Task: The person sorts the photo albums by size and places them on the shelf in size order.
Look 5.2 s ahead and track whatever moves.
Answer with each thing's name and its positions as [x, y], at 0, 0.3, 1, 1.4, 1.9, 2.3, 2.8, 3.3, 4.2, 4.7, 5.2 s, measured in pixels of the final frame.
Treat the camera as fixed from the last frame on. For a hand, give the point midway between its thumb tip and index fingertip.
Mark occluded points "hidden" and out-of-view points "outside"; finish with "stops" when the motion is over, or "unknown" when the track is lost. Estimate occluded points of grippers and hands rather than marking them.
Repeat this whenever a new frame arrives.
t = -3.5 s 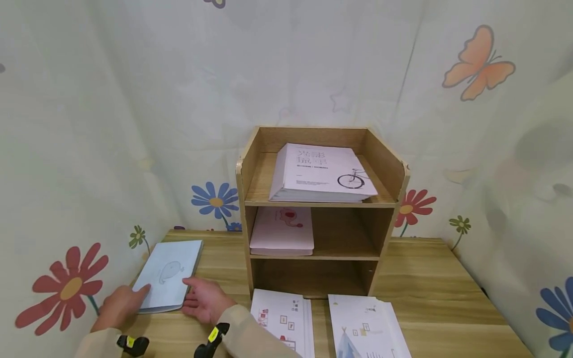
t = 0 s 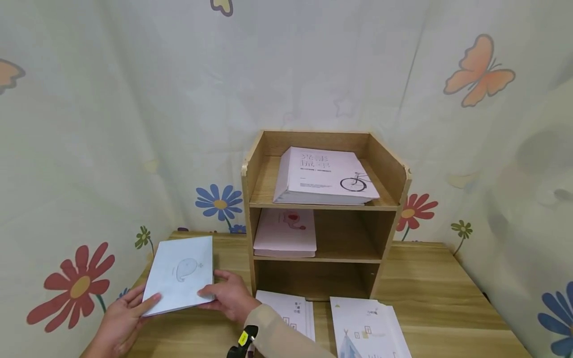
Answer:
stack of light blue whale albums: [181, 273] [182, 272] [187, 272] [190, 274] [192, 276] [194, 277] [194, 277] [196, 277] [195, 279] stops
left hand: [156, 282] [159, 283] [160, 283] [162, 286] [163, 288] [166, 290] [165, 291] [165, 294] [161, 294] stops
right hand: [202, 278] [202, 277] [209, 276] [212, 278] [216, 280] [217, 282] [219, 283] [220, 283] [221, 285] [223, 287] [226, 290]

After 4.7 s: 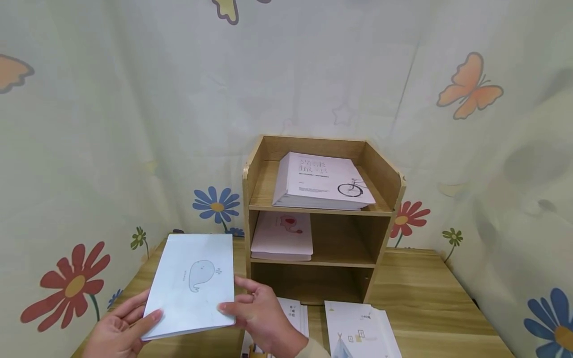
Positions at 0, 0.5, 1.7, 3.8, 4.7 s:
stack of light blue whale albums: [194, 281] [195, 283] [197, 287] [204, 294] [224, 291]
left hand: [157, 295] [157, 296] [153, 303] [155, 310] [180, 306]
right hand: [220, 288] [223, 290] [230, 295] [236, 306] [257, 305]

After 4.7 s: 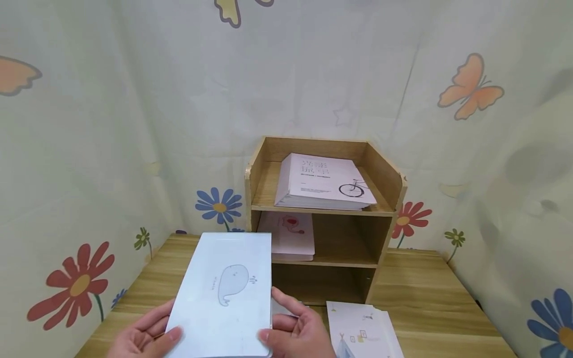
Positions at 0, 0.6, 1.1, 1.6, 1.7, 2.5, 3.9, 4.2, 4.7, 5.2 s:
stack of light blue whale albums: [227, 290] [243, 288] [258, 287] [270, 287] [272, 286] [285, 287] [316, 275] [320, 273] [330, 267] [339, 263]
left hand: [184, 305] [203, 303] [215, 303] [229, 301] [229, 302] [244, 305] [279, 289] [285, 286] [295, 281] [304, 276]
right hand: [259, 304] [276, 302] [289, 302] [302, 302] [305, 301] [318, 302] [347, 292] [351, 290] [358, 286] [366, 279]

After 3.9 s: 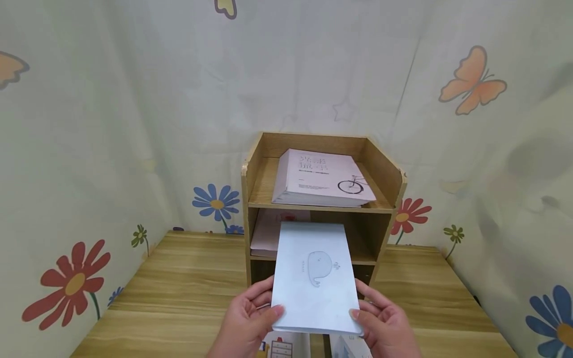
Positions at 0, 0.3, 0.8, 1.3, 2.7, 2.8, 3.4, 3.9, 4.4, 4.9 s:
stack of light blue whale albums: [314, 273] [319, 271] [329, 265] [337, 261] [350, 263] [350, 263] [349, 264] [350, 263] [348, 261] [347, 254]
left hand: [277, 288] [283, 285] [293, 279] [302, 274] [318, 275] [317, 275] [317, 275] [321, 285] [320, 282] [318, 276]
right hand: [346, 290] [349, 288] [357, 284] [365, 278] [375, 278] [375, 278] [375, 277] [371, 282] stops

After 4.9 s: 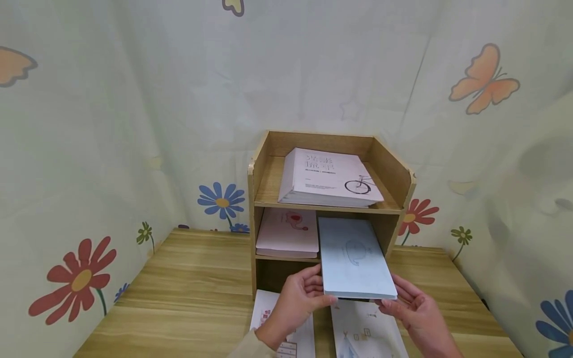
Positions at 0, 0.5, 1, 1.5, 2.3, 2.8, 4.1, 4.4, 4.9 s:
stack of light blue whale albums: [353, 255] [351, 250] [351, 244] [349, 239] [348, 235] stops
left hand: [324, 276] [322, 272] [322, 270] [322, 268] [321, 264] [322, 264] [320, 268] [316, 268] [307, 277]
right hand: [378, 282] [378, 278] [375, 273] [375, 268] [371, 263] [370, 261] [359, 265] [353, 270] [340, 281]

